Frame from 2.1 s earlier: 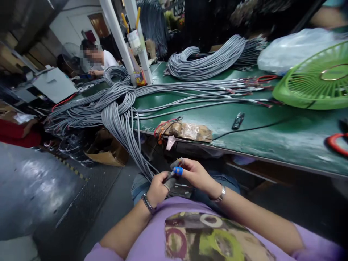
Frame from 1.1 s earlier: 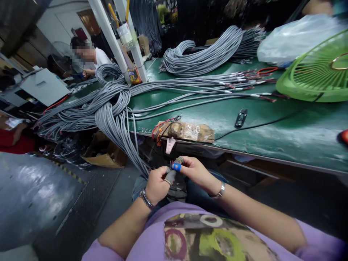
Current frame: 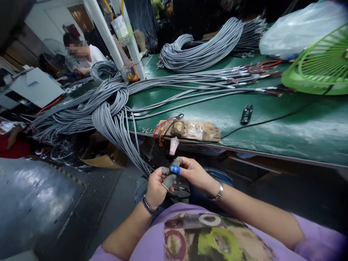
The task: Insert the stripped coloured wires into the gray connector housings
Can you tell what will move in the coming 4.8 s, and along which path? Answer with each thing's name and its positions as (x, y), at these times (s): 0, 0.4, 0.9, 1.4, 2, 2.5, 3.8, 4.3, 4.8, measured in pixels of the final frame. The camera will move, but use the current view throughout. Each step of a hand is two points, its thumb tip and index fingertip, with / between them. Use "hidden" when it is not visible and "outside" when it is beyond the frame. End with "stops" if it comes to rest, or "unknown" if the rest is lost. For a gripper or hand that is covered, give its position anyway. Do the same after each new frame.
gray cable with coloured wire ends: (169, 173) (170, 174) (168, 175) (169, 174) (165, 171) (163, 170) (173, 164) (173, 165) (171, 164)
left hand: (174, 175)/(172, 177) (177, 176)/(175, 182) (175, 176)/(171, 178) (176, 176)/(173, 181) (168, 171)/(167, 175) (165, 169)/(165, 171) (171, 161)/(170, 164) (170, 163)/(169, 167) (171, 165)/(170, 170)
right hand: (171, 169)/(175, 170) (170, 169)/(175, 171) (169, 173)/(173, 173) (171, 172)/(176, 173) (171, 170)/(173, 170) (169, 176)/(176, 176) (176, 139)/(171, 147) (175, 152)/(171, 155) (174, 161)/(173, 161)

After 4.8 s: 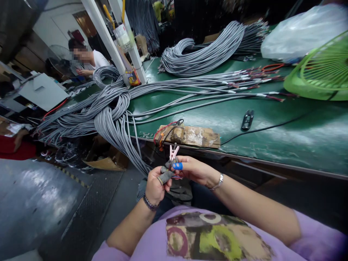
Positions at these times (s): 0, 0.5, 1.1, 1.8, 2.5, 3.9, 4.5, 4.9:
gray cable with coloured wire ends: (170, 170) (171, 172) (173, 168) (174, 172) (173, 168) (173, 178) (166, 172) (168, 167)
left hand: (171, 171)/(170, 176) (167, 169)/(166, 174) (171, 166)/(169, 170) (171, 170)/(169, 175) (172, 166)/(170, 171) (181, 179)/(178, 184) (167, 170)/(168, 176) (169, 168)/(169, 173)
right hand: (173, 167)/(173, 167) (176, 166)/(177, 168) (177, 144)/(171, 151) (175, 148)/(172, 155) (176, 145)/(170, 151) (172, 176)/(178, 176) (181, 157)/(179, 165) (176, 145)/(172, 154)

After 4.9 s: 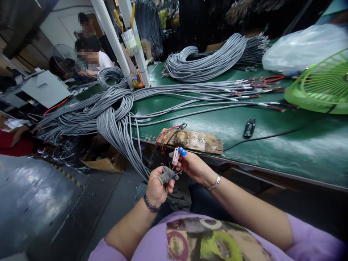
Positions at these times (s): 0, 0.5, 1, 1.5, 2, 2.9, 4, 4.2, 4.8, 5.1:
gray cable with coloured wire ends: (170, 170) (173, 170) (174, 175) (172, 171) (173, 171) (171, 177) (171, 179) (169, 177) (173, 175) (172, 171)
left hand: (172, 172)/(171, 176) (176, 170)/(176, 175) (176, 175)/(175, 181) (173, 171)/(174, 174) (174, 170)/(176, 173) (173, 176)/(173, 181) (177, 180)/(175, 186) (173, 177)/(173, 184) (174, 174)/(174, 179) (173, 168)/(174, 174)
right hand: (179, 149)/(175, 158) (180, 147)/(173, 155) (181, 148)/(173, 155) (179, 149)/(173, 156) (180, 147)/(172, 154) (176, 174)/(173, 172) (175, 175)/(176, 177) (175, 174)/(177, 176) (179, 154)/(175, 163) (181, 150)/(172, 161)

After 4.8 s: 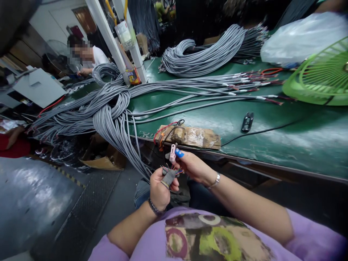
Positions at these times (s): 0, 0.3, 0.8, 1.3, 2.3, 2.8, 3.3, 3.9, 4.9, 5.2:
left hand: (172, 171)/(172, 176) (171, 165)/(172, 170) (172, 165)/(173, 171) (170, 169)/(171, 174) (171, 166)/(171, 171) (181, 177)/(179, 182) (176, 172)/(174, 175) (171, 173)/(172, 177) (175, 167)/(177, 170) (175, 166)/(177, 170)
right hand: (177, 151)/(173, 160) (179, 147)/(170, 158) (180, 144)/(172, 155) (177, 148)/(173, 155) (179, 143)/(172, 151) (173, 173)/(178, 174) (176, 168)/(179, 171) (173, 170)/(178, 172) (178, 148)/(172, 156) (180, 145)/(174, 158)

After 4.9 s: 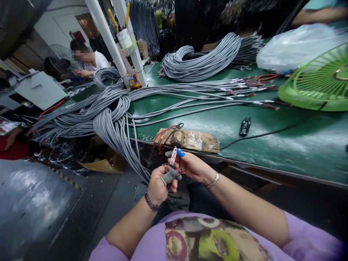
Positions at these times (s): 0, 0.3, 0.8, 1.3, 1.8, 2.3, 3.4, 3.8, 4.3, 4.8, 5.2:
left hand: (175, 170)/(176, 173) (175, 170)/(177, 173) (174, 170)/(176, 176) (174, 169)/(175, 174) (172, 172)/(173, 176) (173, 170)/(173, 173) (167, 171)/(169, 176) (169, 168)/(170, 173) (171, 175)/(172, 178) (176, 178)/(177, 180) (167, 172)/(169, 175)
right hand: (177, 151)/(171, 159) (180, 149)/(173, 161) (176, 146)/(170, 153) (179, 145)/(172, 154) (176, 151)/(172, 157) (179, 148)/(170, 157) (180, 150)/(172, 157) (177, 149)/(170, 154) (174, 163)/(174, 169) (177, 167)/(178, 173) (175, 153)/(172, 162)

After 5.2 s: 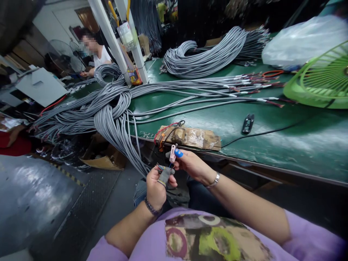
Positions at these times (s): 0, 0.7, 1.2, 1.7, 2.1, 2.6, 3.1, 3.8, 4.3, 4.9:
gray cable with coloured wire ends: (165, 169) (166, 167) (170, 175) (164, 172) (161, 172) (163, 165) (163, 170) (162, 165) (163, 166) (165, 184)
left hand: (168, 169)/(170, 172) (172, 167)/(172, 170) (180, 177)/(177, 180) (169, 173)/(170, 176) (166, 171)/(168, 174) (170, 165)/(172, 168) (169, 169)/(171, 173) (167, 164)/(169, 168) (169, 164)/(171, 168) (176, 178)/(173, 175)
right hand: (176, 151)/(173, 159) (178, 146)/(172, 153) (174, 173)/(176, 174) (172, 171)/(173, 172) (175, 167)/(177, 171) (177, 145)/(171, 153) (180, 144)/(172, 154) (178, 149)/(172, 152) (177, 150)/(174, 152) (187, 156)/(181, 158)

